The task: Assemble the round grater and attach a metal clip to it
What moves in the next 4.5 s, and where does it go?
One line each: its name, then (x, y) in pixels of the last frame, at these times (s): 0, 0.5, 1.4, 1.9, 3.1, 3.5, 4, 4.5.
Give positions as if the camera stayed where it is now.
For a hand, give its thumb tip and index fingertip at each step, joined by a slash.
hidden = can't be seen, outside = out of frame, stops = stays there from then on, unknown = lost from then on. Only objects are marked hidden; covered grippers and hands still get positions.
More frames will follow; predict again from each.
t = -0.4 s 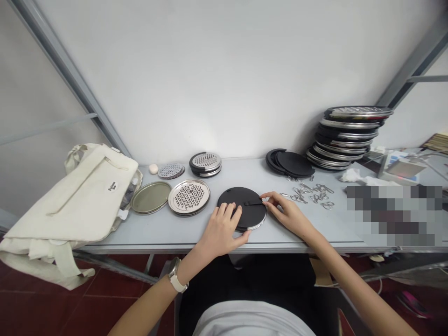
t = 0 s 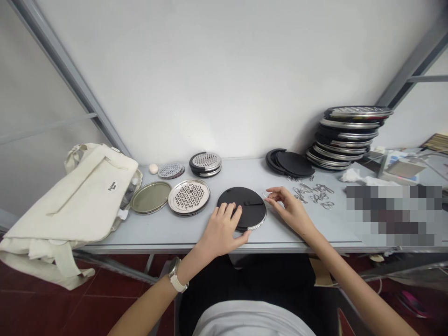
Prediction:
right hand: (268, 199)/(267, 192) (268, 200)/(266, 200) (268, 199)/(263, 202) (266, 201)/(260, 199) (265, 203)/(260, 199) (265, 203)/(260, 199) (266, 200)/(259, 198) (266, 200)/(263, 203)

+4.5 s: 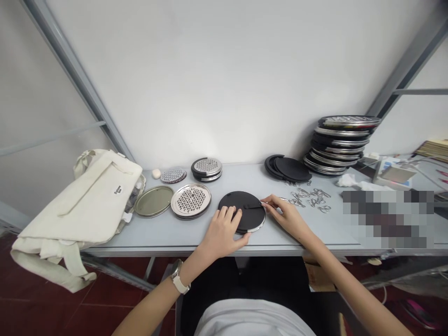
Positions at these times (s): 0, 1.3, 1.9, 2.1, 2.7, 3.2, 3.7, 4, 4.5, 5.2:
round grater with black plastic cover: (242, 212) (241, 211) (241, 211) (242, 211) (241, 210) (240, 208) (240, 210) (240, 210) (235, 203) (234, 202)
small metal clip: (264, 203) (263, 202) (262, 202) (263, 203) (263, 203) (258, 199) (258, 199) (259, 199) (248, 185) (247, 186)
left hand: (247, 233)/(243, 211) (247, 233)/(242, 211) (247, 232)/(242, 211) (247, 233)/(243, 212) (244, 227)/(243, 211) (250, 209)/(251, 201) (251, 206)/(253, 202) (251, 206)/(253, 201) (244, 194)/(244, 192) (245, 192)/(246, 188)
right hand: (265, 204)/(262, 206) (264, 205)/(260, 202) (264, 206)/(258, 202) (264, 206)/(258, 202) (264, 205)/(256, 201) (262, 201)/(255, 199) (262, 201)/(257, 197) (261, 201)/(258, 203) (250, 184)/(248, 189) (250, 186)/(249, 189)

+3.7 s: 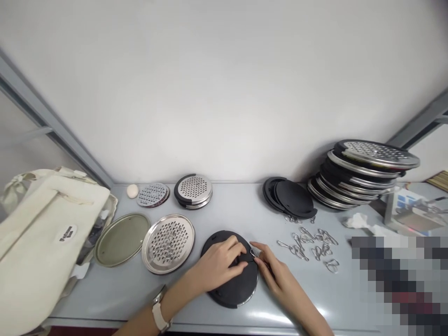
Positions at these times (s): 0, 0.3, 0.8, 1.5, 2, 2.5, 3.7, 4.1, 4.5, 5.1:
round grater with black plastic cover: (230, 269) (229, 267) (224, 251) stops
small metal clip: (253, 252) (254, 252) (241, 228) stops
left hand: (244, 264)/(246, 257) (244, 263)/(247, 256) (236, 239)/(236, 235) (238, 236)/(239, 227) stops
right hand: (258, 258)/(251, 246) (257, 258)/(253, 257) (245, 228)/(242, 232) (244, 227)/(243, 231) (244, 228)/(248, 236) (244, 228)/(252, 239) stops

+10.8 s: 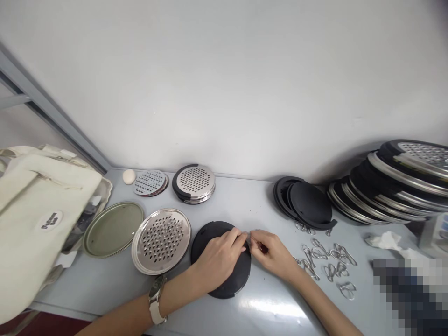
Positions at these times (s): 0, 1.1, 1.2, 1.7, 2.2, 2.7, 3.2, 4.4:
left hand: (242, 248)/(248, 239) (244, 247)/(248, 225) (244, 247)/(248, 226) (243, 246)/(246, 235) stops

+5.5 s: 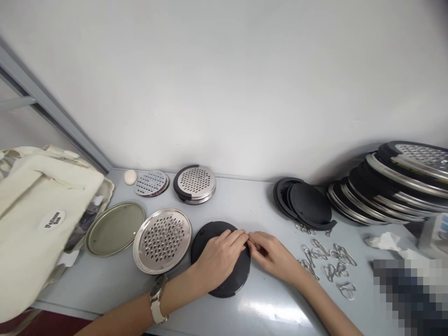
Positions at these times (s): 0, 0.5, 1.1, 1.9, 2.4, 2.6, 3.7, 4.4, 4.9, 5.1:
small metal clip: hidden hidden hidden (247, 239) (247, 240) (247, 240) (247, 240) (248, 244) (251, 252) (251, 252)

